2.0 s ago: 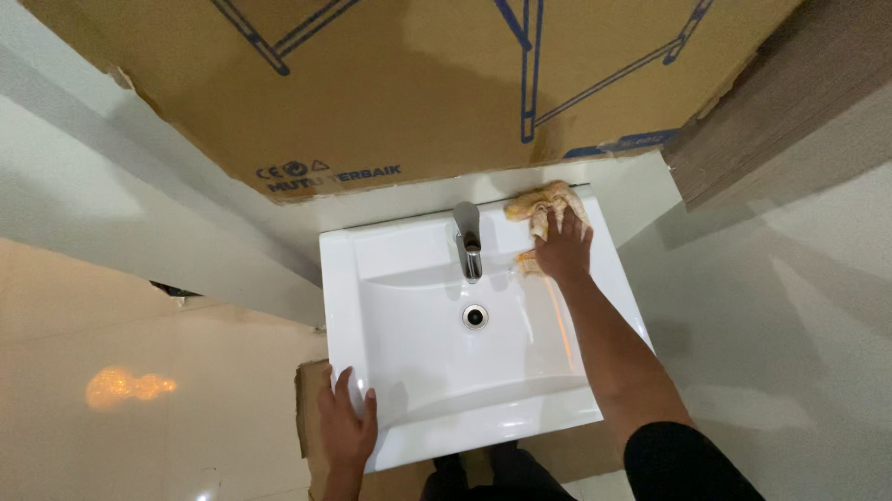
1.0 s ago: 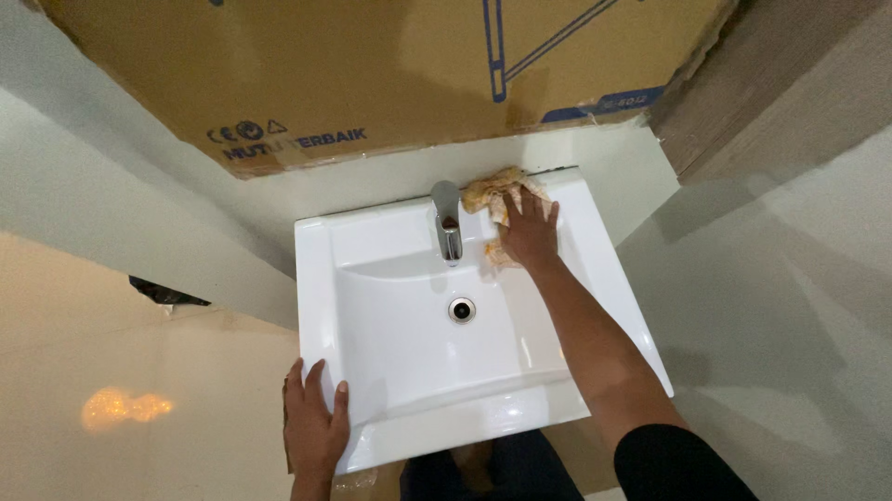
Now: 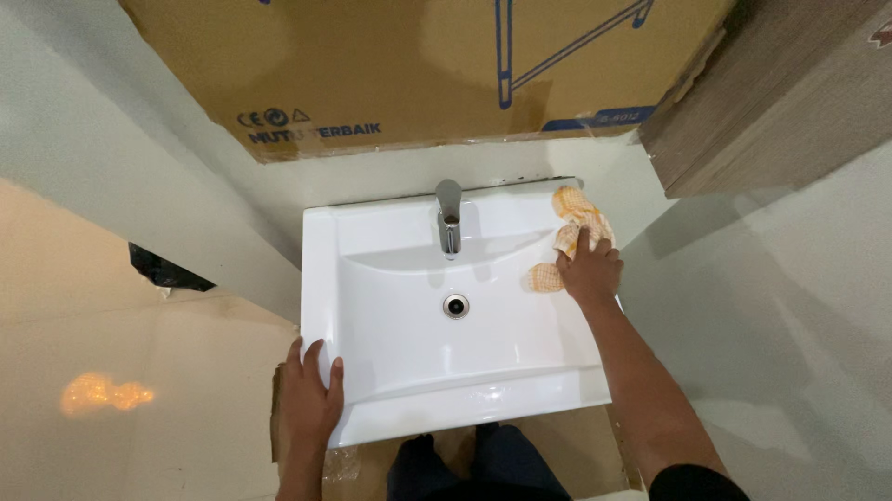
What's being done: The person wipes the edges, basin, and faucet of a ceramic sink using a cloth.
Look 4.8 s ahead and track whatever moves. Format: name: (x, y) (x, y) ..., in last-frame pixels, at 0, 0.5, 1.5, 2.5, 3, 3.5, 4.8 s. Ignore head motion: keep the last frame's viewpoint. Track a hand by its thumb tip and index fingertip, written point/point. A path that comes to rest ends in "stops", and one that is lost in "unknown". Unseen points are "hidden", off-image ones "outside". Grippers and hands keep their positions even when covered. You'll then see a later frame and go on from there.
orange and white checked cloth: (577, 228) (588, 292) (410, 397) (327, 405) (330, 400) (326, 384) (325, 363)
left hand: (338, 362)/(316, 343) (335, 362)/(311, 344) (328, 365)/(311, 348) (273, 365)/(299, 346) (278, 366)/(303, 349) (281, 366)/(299, 347) (288, 376)/(298, 356)
right hand: (561, 255)/(588, 230) (578, 307)/(600, 278) (413, 441)/(405, 390) (353, 473)/(311, 428) (344, 460)/(310, 420) (337, 443)/(308, 402) (337, 424)/(308, 384)

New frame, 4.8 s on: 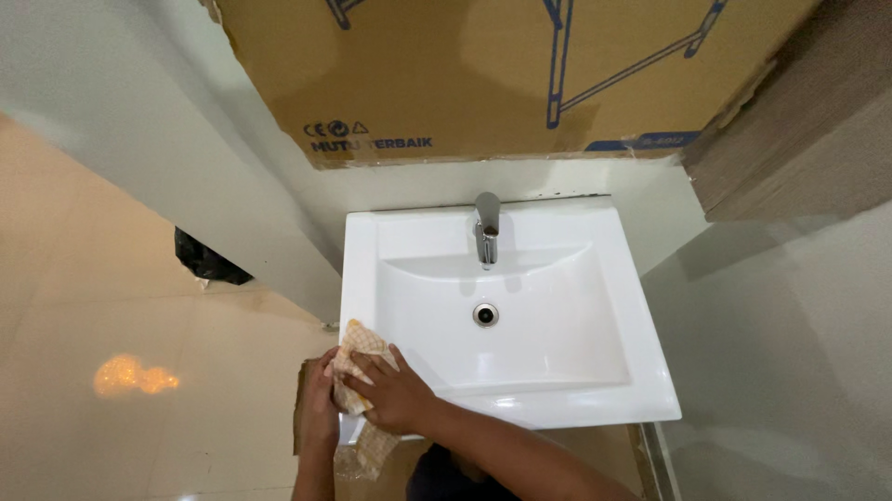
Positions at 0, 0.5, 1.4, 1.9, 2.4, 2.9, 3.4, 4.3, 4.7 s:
orange and white checked cloth: (360, 359) (368, 317) (365, 261) (406, 241) (451, 231) (400, 228) (396, 255) (508, 285) (473, 286)
left hand: (327, 368)/(335, 350) (347, 367)/(333, 346) (362, 362)/(337, 341) (365, 361)/(341, 341) (369, 357)/(343, 336) (373, 357)/(346, 337) (374, 356)/(346, 337) (376, 361)/(349, 338) (397, 368)/(393, 340)
right hand: (367, 417)/(343, 377) (367, 355)/(351, 314) (359, 291)/(346, 254) (395, 269)/(395, 232) (433, 257)/(445, 223) (389, 263)/(386, 229) (403, 290)/(392, 264) (503, 295)/(506, 276) (475, 294)/(466, 268)

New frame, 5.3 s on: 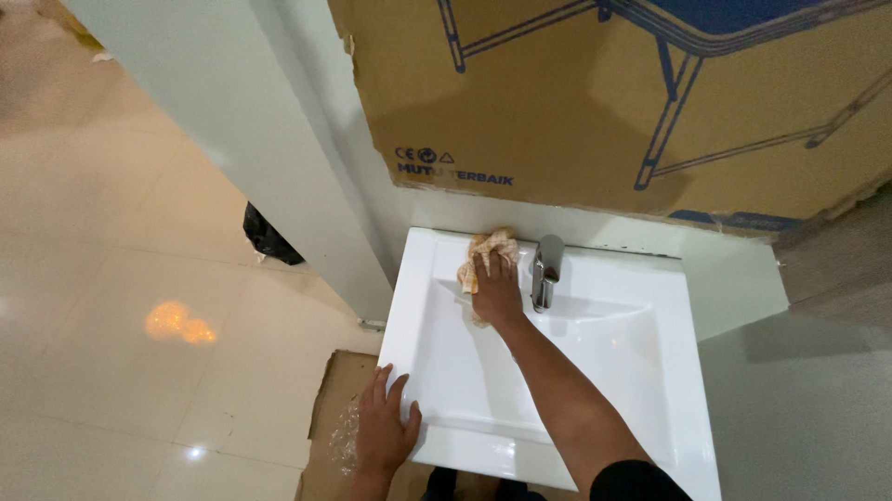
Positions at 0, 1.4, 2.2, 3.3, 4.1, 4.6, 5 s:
orange and white checked cloth: (488, 260) (503, 264) (577, 280) (646, 281) (668, 331) (671, 388) (643, 404)
right hand: (477, 289)/(479, 253) (509, 305)/(500, 269) (558, 292)/(577, 266) (632, 291)/(661, 273) (639, 361)/(665, 330) (639, 413)/(669, 378) (626, 442)/(636, 417)

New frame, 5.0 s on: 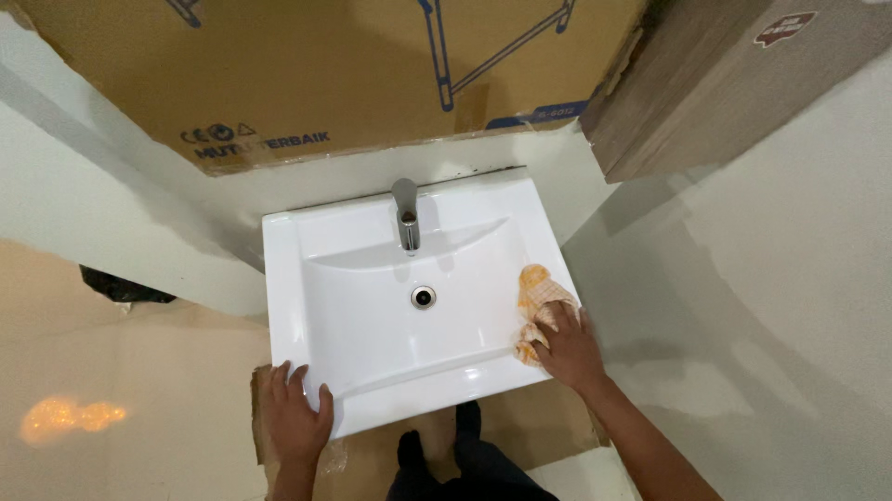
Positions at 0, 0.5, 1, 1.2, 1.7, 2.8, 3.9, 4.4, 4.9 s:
orange and white checked cloth: (541, 306) (509, 326) (472, 326) (498, 328) (565, 309) (568, 310) (381, 363) (478, 266) (432, 274)
right hand: (535, 344)/(539, 320) (501, 340)/(518, 338) (468, 339)/(489, 350) (503, 340)/(514, 332) (561, 346)/(585, 315) (550, 348)/(570, 314) (388, 380)/(386, 369) (486, 284)/(488, 269) (427, 296)/(429, 266)

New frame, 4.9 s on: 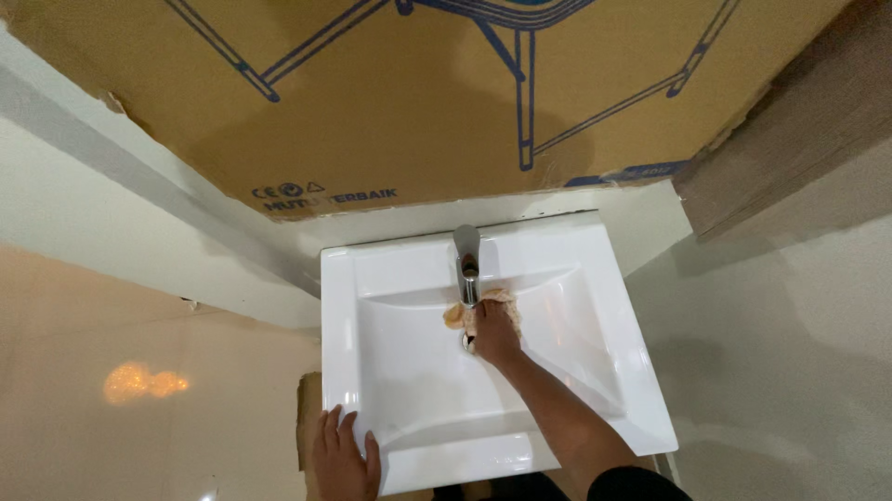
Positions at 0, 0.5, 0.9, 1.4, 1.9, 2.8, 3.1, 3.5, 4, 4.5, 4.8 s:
orange and white checked cloth: (482, 312) (381, 324) (347, 299) (405, 250) (347, 267) (341, 408) (373, 436) (447, 452) (583, 415) (604, 347) (599, 319)
left hand: (367, 434)/(349, 413) (368, 435)/(350, 414) (370, 436)/(353, 414) (368, 433)/(350, 413) (372, 436)/(351, 413) (324, 441)/(304, 414) (334, 429)/(319, 406) (348, 422)/(327, 404) stops
right hand: (475, 335)/(480, 303) (400, 349)/(376, 318) (366, 325)/(341, 297) (410, 284)/(412, 248) (348, 299)/(344, 266) (351, 463)/(327, 432) outside/(347, 482) (457, 494)/(454, 470) (577, 449)/(580, 428) (599, 374)/(614, 348) (589, 344)/(605, 318)

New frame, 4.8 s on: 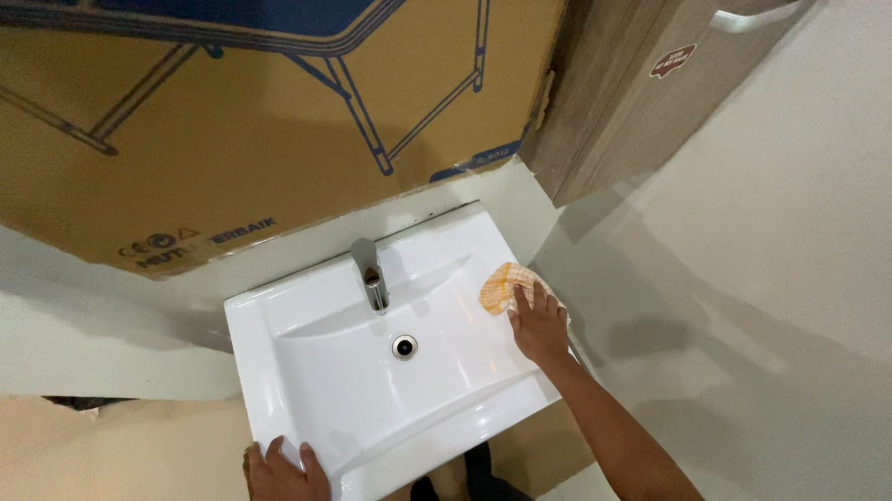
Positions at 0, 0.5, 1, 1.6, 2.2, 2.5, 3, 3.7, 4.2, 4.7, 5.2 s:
orange and white checked cloth: (514, 289) (497, 249) (484, 218) (440, 238) (429, 255) (427, 264) (363, 301) (303, 313) (285, 317) (282, 320) (339, 296)
left hand: (304, 449)/(273, 446) (310, 447)/(269, 445) (327, 446)/(285, 438) (329, 446)/(285, 438) stops
right hand: (512, 314)/(520, 288) (488, 266)/(498, 240) (477, 231)/(485, 208) (417, 256)/(417, 232) (404, 286)/(402, 257) (407, 292)/(400, 271) (370, 324)/(355, 303) (267, 341)/(268, 311) (261, 343)/(248, 320) (264, 350)/(240, 332) (340, 324)/(326, 300)

